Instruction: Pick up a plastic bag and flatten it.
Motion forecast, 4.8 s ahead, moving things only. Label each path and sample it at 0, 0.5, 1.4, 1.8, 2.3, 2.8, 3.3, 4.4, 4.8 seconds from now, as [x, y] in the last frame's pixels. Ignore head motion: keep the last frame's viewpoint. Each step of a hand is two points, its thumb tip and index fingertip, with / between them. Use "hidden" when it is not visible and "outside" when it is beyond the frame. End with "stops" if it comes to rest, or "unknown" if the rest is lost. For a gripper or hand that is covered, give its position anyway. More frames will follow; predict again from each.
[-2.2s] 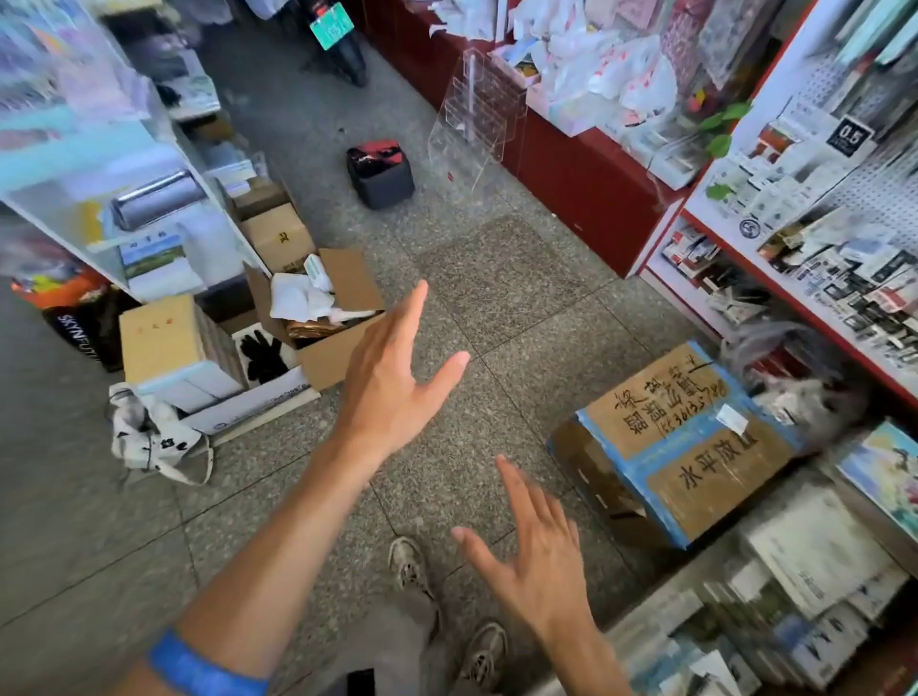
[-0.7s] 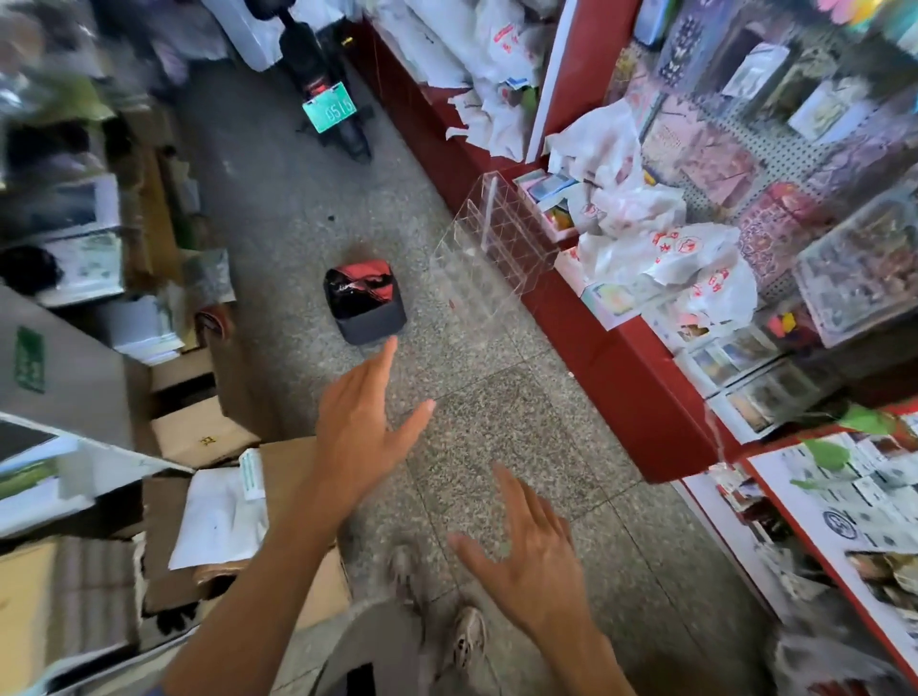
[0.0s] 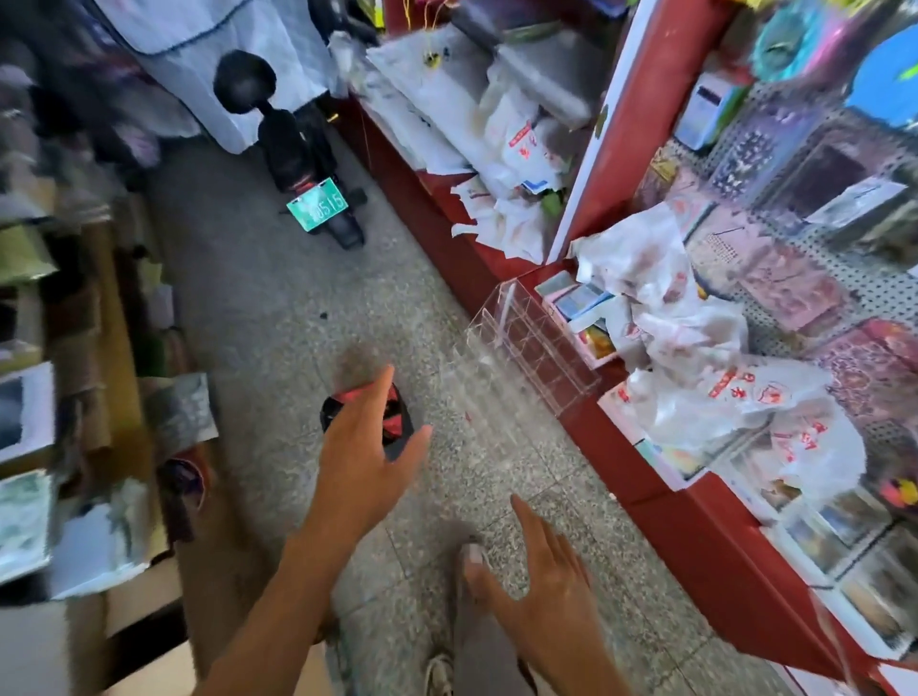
left hand: [428, 425]/[388, 362] [374, 247]/[348, 211] [395, 179]/[411, 159] [477, 181]/[487, 157] [555, 174]/[562, 167] [530, 258]/[541, 253] [506, 267]/[514, 251] [451, 236]/[458, 219] [465, 236]/[473, 219]
right hand: [469, 566]/[504, 495] [415, 303]/[446, 291] [347, 233]/[389, 255] [419, 223]/[456, 237] [482, 218]/[508, 231] [490, 279]/[500, 292] [475, 304]/[490, 304] [455, 244]/[473, 245] [472, 245]/[489, 248]

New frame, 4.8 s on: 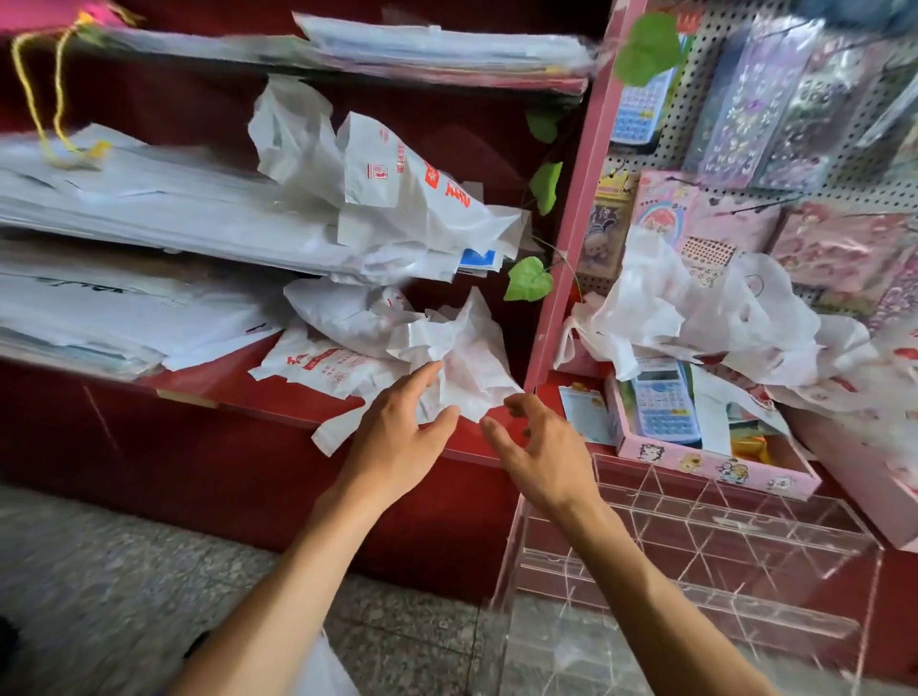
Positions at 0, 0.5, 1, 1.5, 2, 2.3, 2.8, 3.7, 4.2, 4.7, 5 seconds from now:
white plastic bag with red logo: [462, 359] [462, 359] [466, 358] [465, 350] [484, 369] [480, 381] [515, 441] [580, 467] [607, 467] [598, 459] [621, 456]
left hand: [454, 403]/[440, 356] [449, 392]/[435, 354] [460, 397]/[446, 363] [470, 382]/[456, 339] [451, 401]/[465, 346] [475, 400]/[470, 359] [520, 412]/[505, 426] [492, 440]/[490, 421] [474, 439]/[481, 431] [474, 390]/[450, 406] [476, 415]/[452, 414]
right hand: [483, 415]/[505, 402] [483, 396]/[489, 381] [484, 426]/[488, 395] [505, 404]/[507, 376] [551, 410]/[546, 375] [546, 390]/[549, 380] [588, 406]/[586, 399] [620, 376]/[612, 392] [671, 367]/[658, 380] [672, 375]/[656, 380] [688, 369]/[679, 383]

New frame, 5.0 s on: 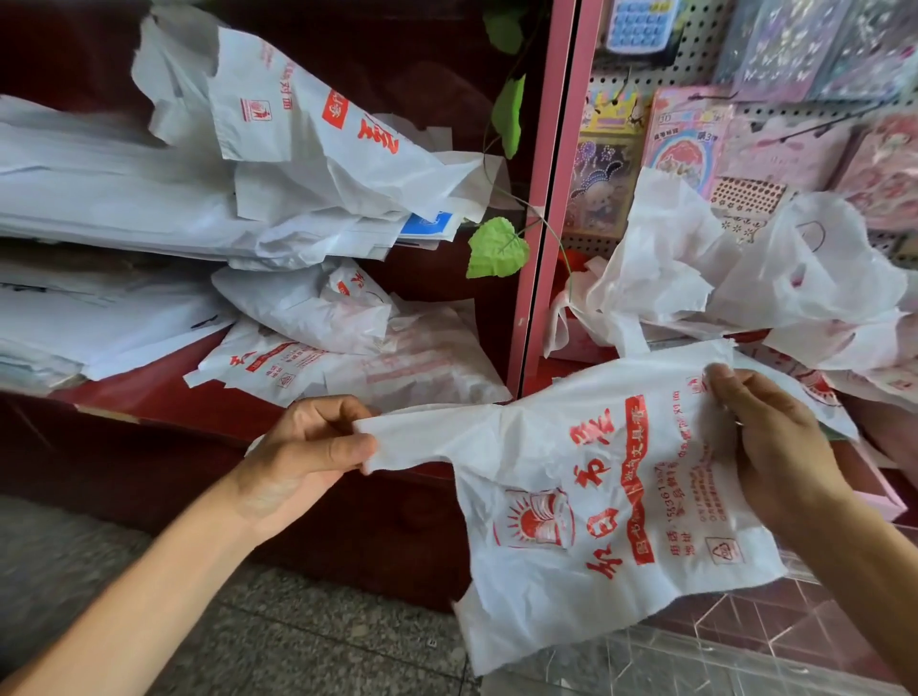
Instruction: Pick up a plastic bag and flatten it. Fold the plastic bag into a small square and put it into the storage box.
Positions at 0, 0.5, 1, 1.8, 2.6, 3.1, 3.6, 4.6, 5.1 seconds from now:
white plastic bag with red logo: [610, 495] [618, 483] [547, 466] [578, 436] [621, 475] [652, 498] [701, 500] [654, 445] [645, 534]
left hand: [372, 463]/[357, 451] [356, 415]/[339, 419] [506, 493]/[490, 413] [570, 484]/[558, 490] [532, 465]/[517, 466] [487, 496]/[513, 446] [482, 486]/[488, 456] [525, 501]/[498, 383] [440, 404]/[451, 375]
right hand: [709, 366]/[696, 386] [729, 362]/[711, 383] [675, 368]/[662, 371] [706, 425]/[678, 432] [661, 427]/[632, 435] [713, 392]/[681, 412] [768, 408]/[751, 416] [809, 341]/[741, 343] [625, 438]/[616, 499]

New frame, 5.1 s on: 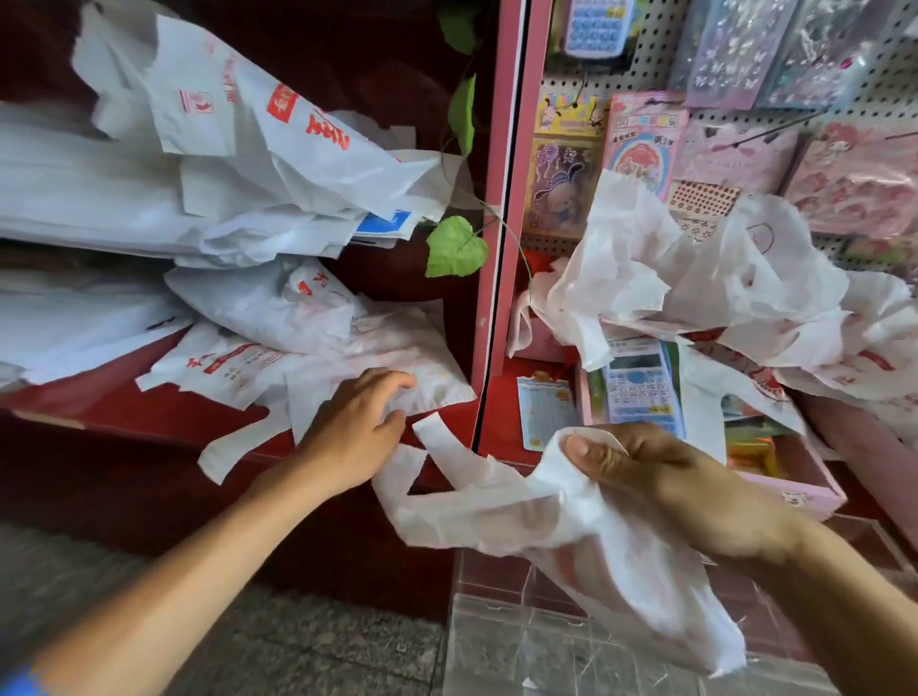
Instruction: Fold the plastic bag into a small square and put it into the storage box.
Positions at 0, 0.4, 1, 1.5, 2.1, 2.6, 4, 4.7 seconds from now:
white plastic bag with red logo: [588, 531] [518, 496] [486, 485] [491, 548] [328, 445] [347, 468] [346, 435] [353, 397]
flat white plastic bag with red print: [316, 373] [283, 358] [215, 359] stops
crumpled white plastic bag: [270, 304] [251, 298] [182, 292] [192, 296] stops
left hand: [399, 405]/[412, 375] [320, 402]/[316, 374] [262, 404]/[253, 372] [364, 547]/[371, 435] [258, 379]/[286, 371] [250, 413]/[267, 405] [329, 444]/[339, 427] [281, 454]/[318, 433]
right hand: [570, 436]/[561, 496] [523, 396]/[517, 445] [469, 362]/[457, 405] [437, 381]/[427, 469] [472, 447]/[463, 445] [448, 431]/[463, 447] [442, 458]/[411, 434] [432, 461]/[427, 449]

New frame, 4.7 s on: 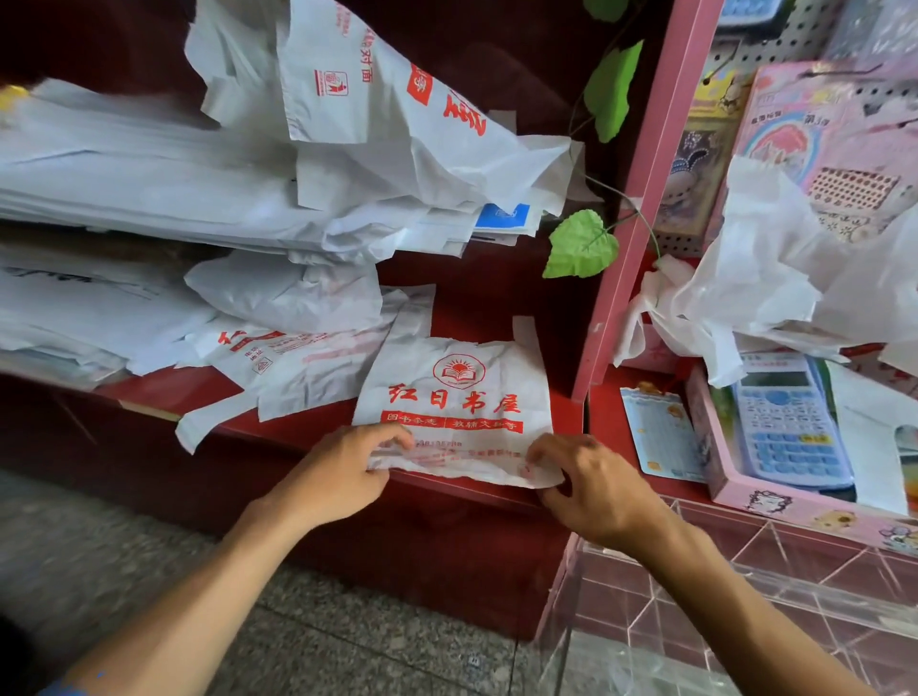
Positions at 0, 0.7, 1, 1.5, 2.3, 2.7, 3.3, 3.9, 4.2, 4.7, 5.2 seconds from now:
white plastic bag with red logo: [456, 406] [465, 406] [463, 412] [462, 411] [466, 408] [466, 412] [444, 446] [448, 411] [450, 421] [452, 423] [447, 430]
left hand: [381, 463]/[418, 443] [366, 420]/[348, 447] [368, 414]/[359, 442] [369, 419]/[358, 439] [466, 447]/[452, 400] [436, 467]/[397, 400] [322, 475]/[358, 437] [350, 428]/[353, 424] [355, 433]/[349, 419] [385, 420]/[393, 402] [416, 434]/[404, 394]
right hand: [545, 482]/[537, 468] [556, 427]/[568, 449] [554, 424]/[570, 448] [552, 419]/[567, 433] [479, 443]/[492, 405] [495, 463]/[534, 407] [537, 496]/[528, 449] [542, 434]/[540, 433] [541, 433]/[549, 426] [525, 420]/[528, 415] [483, 443]/[492, 401]

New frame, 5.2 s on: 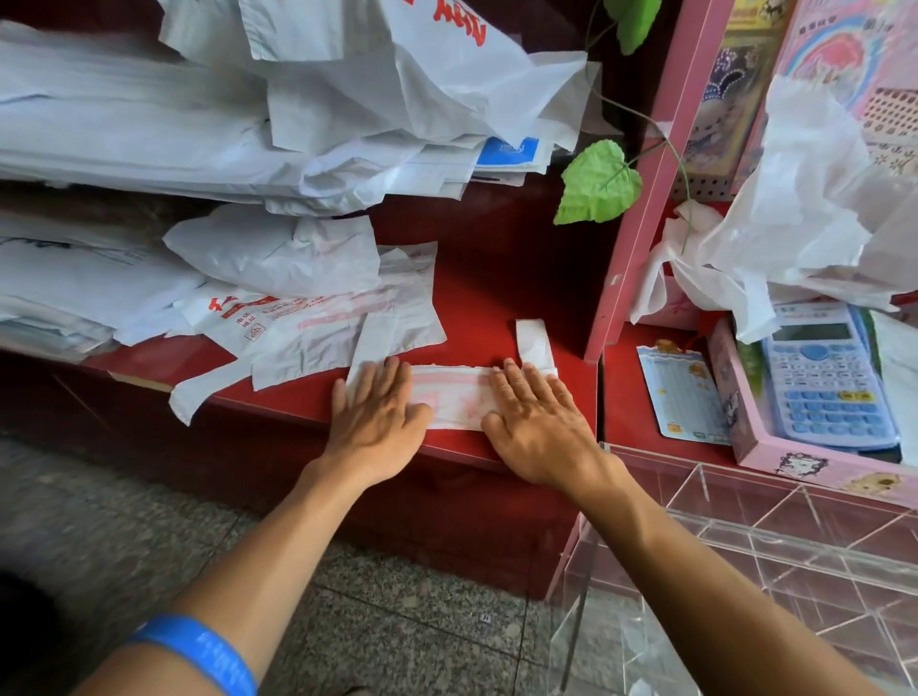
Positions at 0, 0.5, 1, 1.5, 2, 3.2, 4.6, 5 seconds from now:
white plastic bag with red logo: [452, 395] [444, 409] [440, 445] [441, 390] [449, 395] [430, 381] [482, 372] [482, 388]
left hand: [419, 399]/[406, 358] [403, 451]/[379, 368] [327, 441]/[352, 408] [346, 404]/[335, 392] [342, 433]/[354, 405] [344, 371]/[354, 387] [443, 452]/[454, 406] [428, 454]/[448, 436]
right hand: [490, 408]/[499, 363] [490, 453]/[533, 377] [543, 469]/[545, 445] [552, 407]/[565, 398] [559, 431]/[543, 404] [536, 368]/[536, 364] [500, 467]/[498, 411] [508, 482]/[506, 443]

